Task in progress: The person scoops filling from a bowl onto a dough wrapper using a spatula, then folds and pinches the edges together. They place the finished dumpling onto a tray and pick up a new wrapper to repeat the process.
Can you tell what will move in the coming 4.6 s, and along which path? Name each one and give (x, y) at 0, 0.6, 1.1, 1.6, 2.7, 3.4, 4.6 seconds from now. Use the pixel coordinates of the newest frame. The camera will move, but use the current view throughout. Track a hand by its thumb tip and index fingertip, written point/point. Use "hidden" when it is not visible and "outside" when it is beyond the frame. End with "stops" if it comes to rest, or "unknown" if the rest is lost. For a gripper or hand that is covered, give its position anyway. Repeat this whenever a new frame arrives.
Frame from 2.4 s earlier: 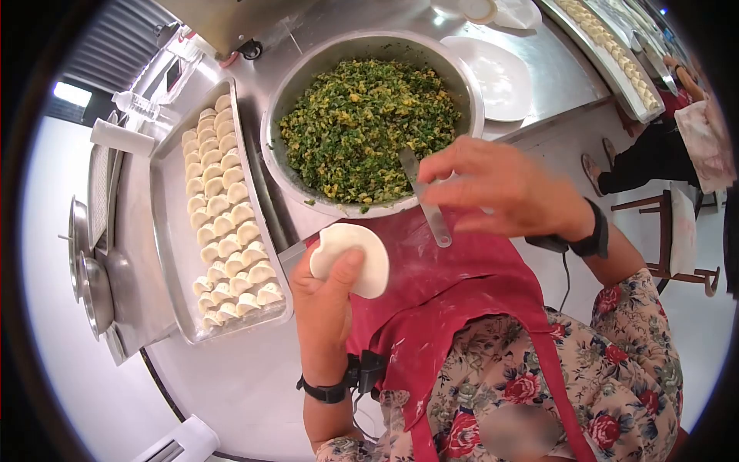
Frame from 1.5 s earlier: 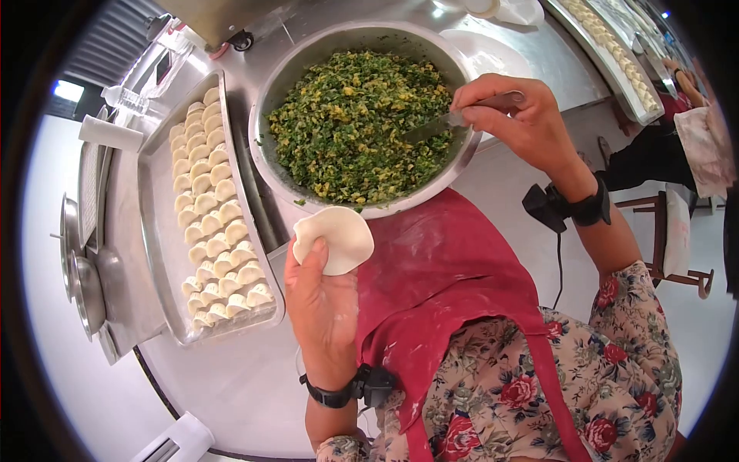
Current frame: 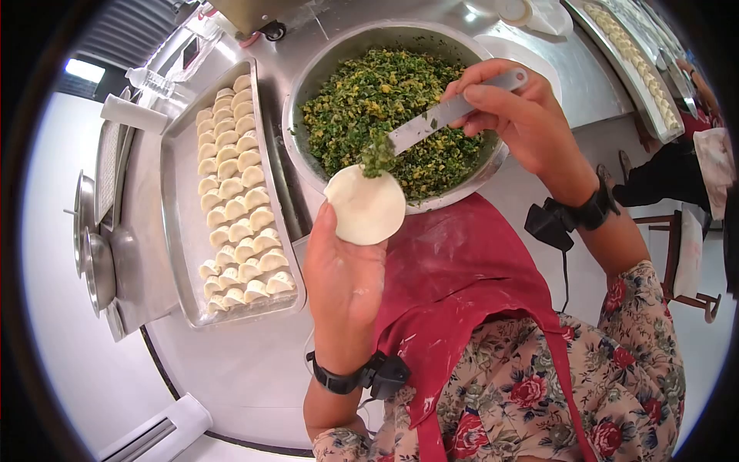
flat metal spatula: (450, 111) (434, 196) (424, 160) (443, 134) (433, 199) (449, 187) (467, 192)
round white dough wrapper: (364, 206) (359, 189) (328, 227) (339, 226) (377, 191) (381, 212) (440, 244)
left hand: (324, 204)/(348, 178) (320, 192)/(344, 165) (292, 232)/(309, 207) (298, 231)/(318, 204) (338, 189)/(362, 166) (347, 204)/(366, 179) (471, 257)/(442, 196)
right hand: (475, 88)/(460, 85) (482, 224)/(476, 211) (443, 163)/(432, 155) (457, 110)/(448, 114) (486, 235)/(482, 223) (466, 212)/(459, 199) (460, 240)/(462, 219)

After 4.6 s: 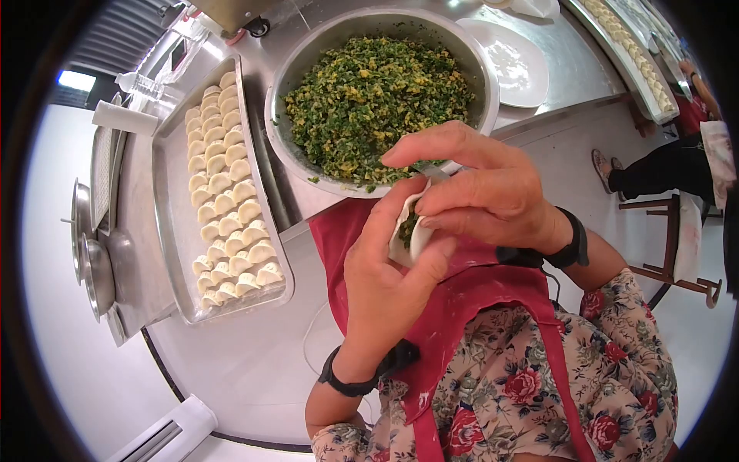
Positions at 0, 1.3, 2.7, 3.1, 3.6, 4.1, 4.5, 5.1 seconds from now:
flat metal spatula: (435, 174) (452, 176) (431, 176) (432, 175) (431, 179) (430, 177) (427, 179) (422, 181)
round white dough wrapper: (411, 230) (400, 229) (402, 240) (401, 239) (402, 243) (393, 234) (405, 234) (385, 228)
left hand: (446, 242)/(413, 181) (422, 233)/(401, 190) (419, 246)/(388, 181) (425, 243)/(396, 182) (422, 246)/(396, 182) (414, 237)/(389, 188) (414, 242)/(379, 186) (403, 230)/(380, 187)
right hand: (431, 225)/(430, 203) (435, 225)/(432, 195) (426, 244)/(420, 217) (422, 245)/(419, 216) (422, 251)/(421, 224) (412, 238)/(415, 212) (410, 247)/(405, 213) (404, 235)/(397, 211)

